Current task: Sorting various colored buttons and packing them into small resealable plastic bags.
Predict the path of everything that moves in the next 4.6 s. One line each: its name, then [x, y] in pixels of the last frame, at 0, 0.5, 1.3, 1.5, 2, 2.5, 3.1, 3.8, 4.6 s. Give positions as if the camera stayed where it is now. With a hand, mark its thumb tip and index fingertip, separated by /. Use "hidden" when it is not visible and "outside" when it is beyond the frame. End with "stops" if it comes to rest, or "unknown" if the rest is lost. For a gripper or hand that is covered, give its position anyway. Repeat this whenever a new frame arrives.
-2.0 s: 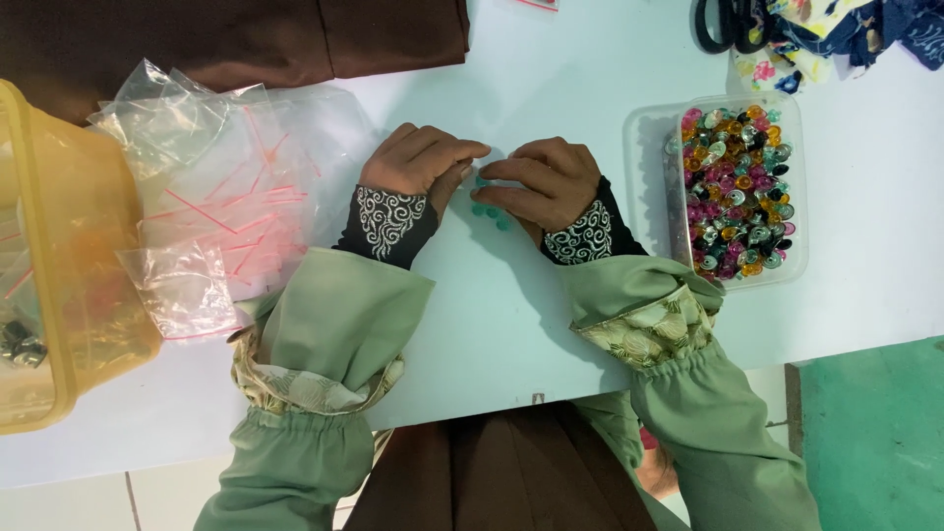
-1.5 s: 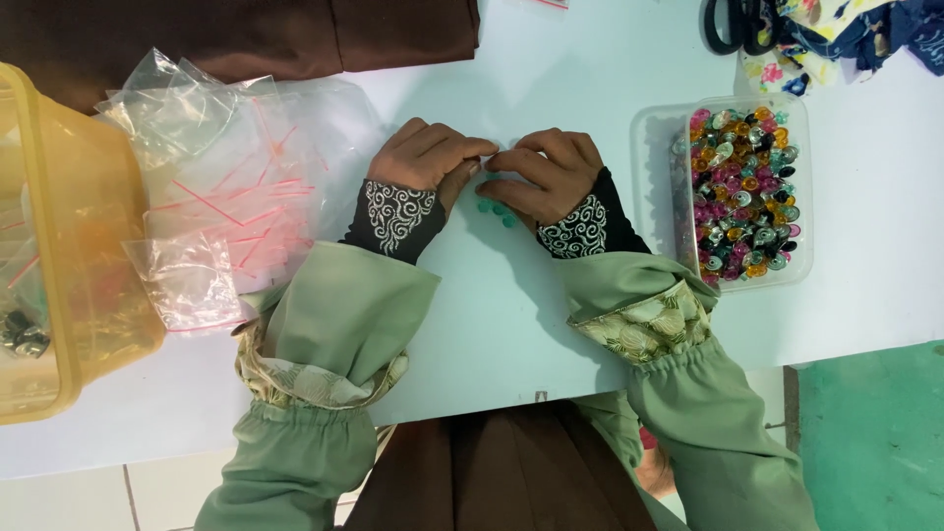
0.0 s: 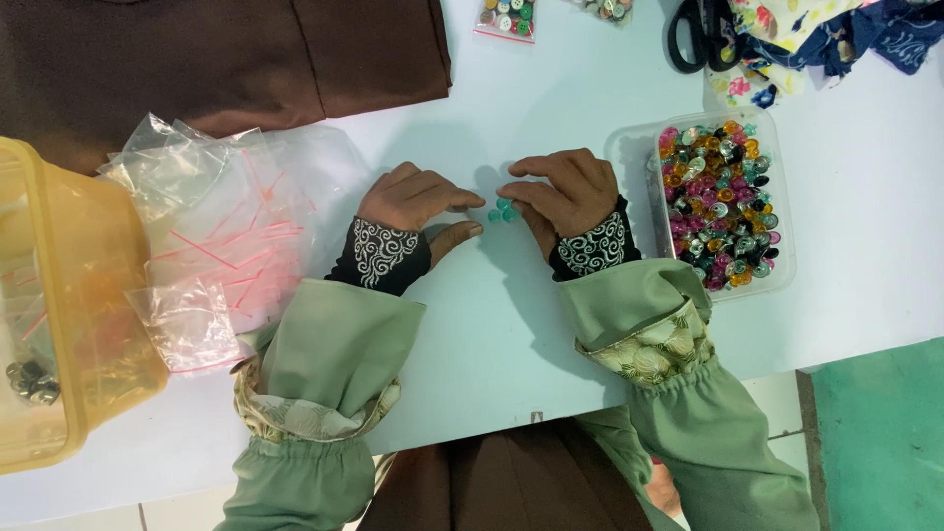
left hand: [472, 210]/[477, 200] [461, 196]/[469, 187] [720, 211]/[737, 191] [770, 207]/[739, 199] [689, 182]/[695, 167] [685, 182]/[690, 173] [700, 180]/[705, 166] [481, 197]/[495, 182] [475, 216]/[476, 193]
right hand: [517, 190]/[507, 189] [503, 207]/[493, 204] [784, 196]/[792, 184] [755, 208]/[763, 194] [744, 185]/[752, 174] [724, 184]/[733, 180] [750, 185]/[759, 193] [557, 240]/[559, 233] [519, 179]/[502, 174]

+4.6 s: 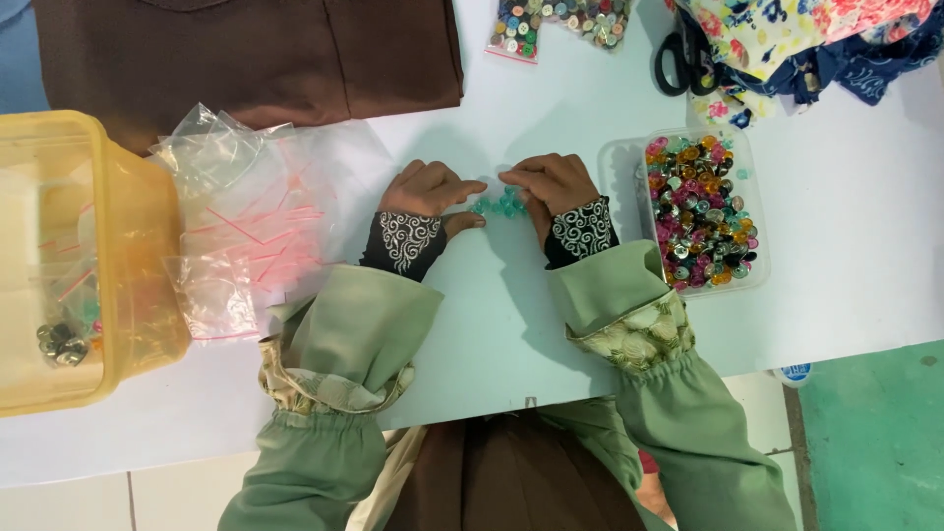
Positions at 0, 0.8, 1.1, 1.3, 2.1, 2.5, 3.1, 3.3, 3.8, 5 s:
small clear zip bag with red seal: hidden hidden hidden hidden hidden [382, 222] [445, 211] [443, 205] [436, 212] [428, 192]
left hand: [478, 206]/[480, 185] [486, 213]/[481, 187] [478, 221]/[464, 178] [412, 217]/[361, 144] [354, 219]/[244, 142] [378, 215]/[372, 193] [445, 203]/[432, 199] [444, 203]/[428, 208] [458, 223]/[434, 179] [397, 173]/[396, 164]
right hand: [519, 180]/[504, 175] [514, 186]/[500, 173] [513, 190]/[500, 175] [503, 203]/[489, 177] [372, 219]/[335, 175] [426, 271]/[403, 219] [458, 223]/[445, 204] [449, 225]/[437, 212] [445, 229]/[448, 225] [464, 220]/[456, 220]

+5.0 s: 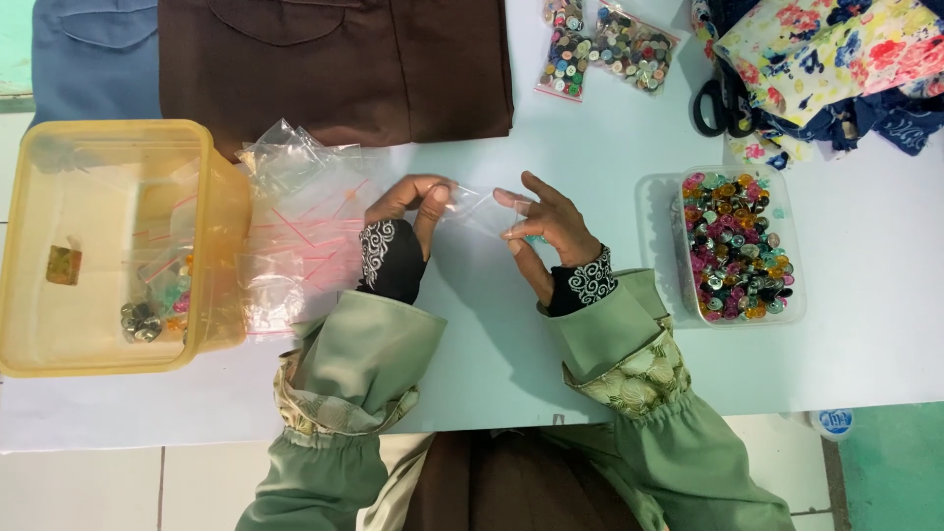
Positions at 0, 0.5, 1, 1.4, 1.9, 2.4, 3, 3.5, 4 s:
small clear zip bag with red seal: [481, 211] [486, 226] [484, 231] [477, 219] [503, 246] [508, 245] [508, 246] [507, 246] [501, 237]
bunch of translucent teal buttons: [534, 238] [534, 238] [534, 238] [534, 238] [546, 233] [550, 235] [548, 227] [524, 235] [483, 248]
left hand: [454, 193]/[454, 185] [495, 223]/[495, 199] [491, 231]/[490, 207] [495, 230]/[485, 194] [534, 252]/[515, 218] [534, 263]/[517, 229] [533, 262]/[524, 225] [531, 260]/[527, 234] [513, 262]/[511, 219]
right hand: [511, 238]/[504, 238] [482, 256]/[477, 229] [486, 258]/[483, 228] [563, 224]/[560, 191] [556, 235]/[550, 218] [562, 242]/[556, 225] [548, 235]/[553, 216] [534, 237]/[534, 226] [530, 243]/[527, 226]

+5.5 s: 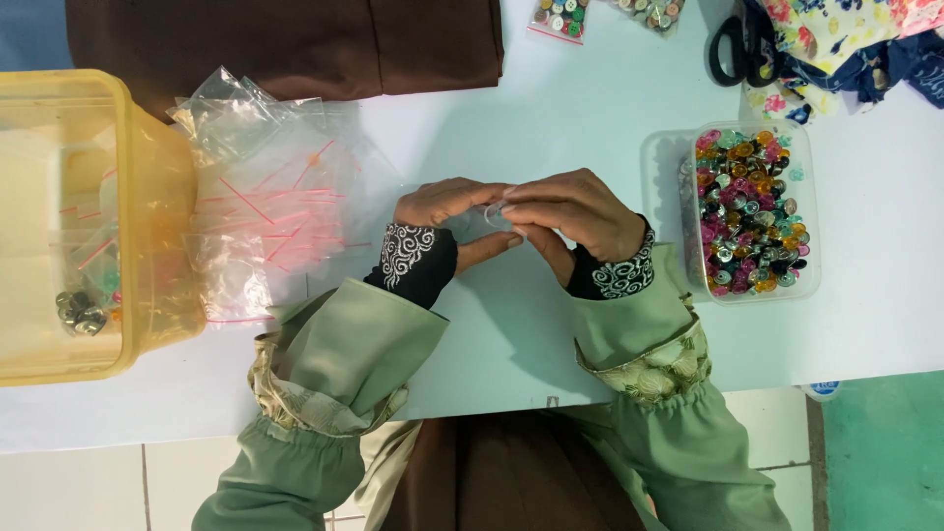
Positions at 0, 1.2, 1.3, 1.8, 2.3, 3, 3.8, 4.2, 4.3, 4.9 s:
small clear zip bag with red seal: [490, 220] [479, 211] [484, 215] [484, 214] [499, 208] [514, 207] [518, 209] [519, 196] [511, 199] [508, 222]
bunch of translucent teal buttons: [475, 232] [463, 227] [468, 229] [471, 228] [482, 227] [497, 233] [505, 241] [502, 225] [503, 232] [505, 243]
left hand: [516, 239]/[510, 193] [513, 244]/[502, 188] [513, 250]/[502, 193] [491, 235]/[504, 210] [508, 252]/[511, 170] [500, 246]/[517, 223] [539, 260]/[539, 217] [527, 224]/[534, 207] [523, 221]/[519, 200] [505, 203]/[505, 190]
right hand: [517, 210]/[512, 197] [533, 197]/[530, 183] [534, 195]/[529, 180] [515, 217]/[505, 199] [519, 206]/[525, 191] [535, 202]/[564, 165] [543, 195]/[562, 166] [543, 195]/[562, 161] [531, 205]/[549, 167] [526, 205]/[522, 203]

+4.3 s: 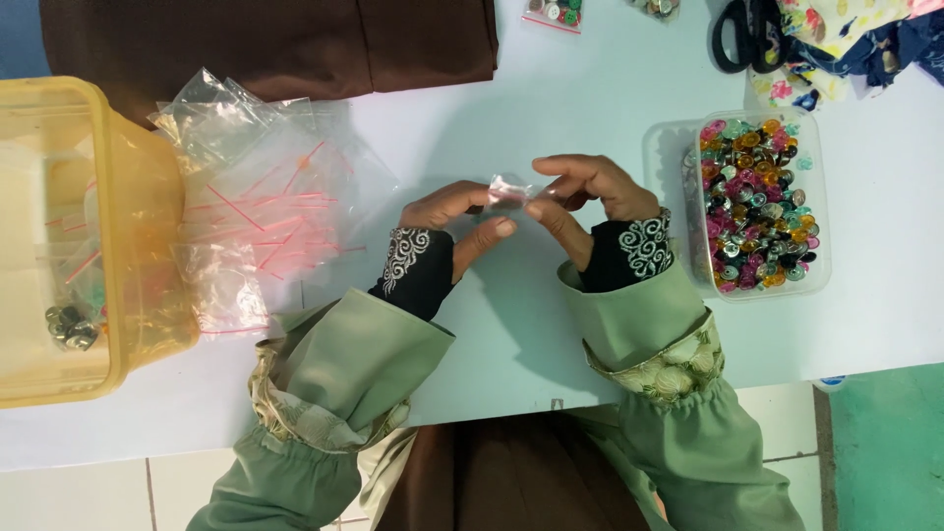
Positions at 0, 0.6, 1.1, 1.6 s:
small clear zip bag with red seal: [506, 202] [503, 225] [502, 220] [506, 202]
left hand: [519, 224]/[514, 203] [499, 206]/[500, 192] [497, 196]/[499, 182] [502, 176]/[505, 174]
right hand: [527, 208]/[544, 167] [522, 207]/[518, 205] [525, 191]/[518, 189] [532, 174]/[520, 172]

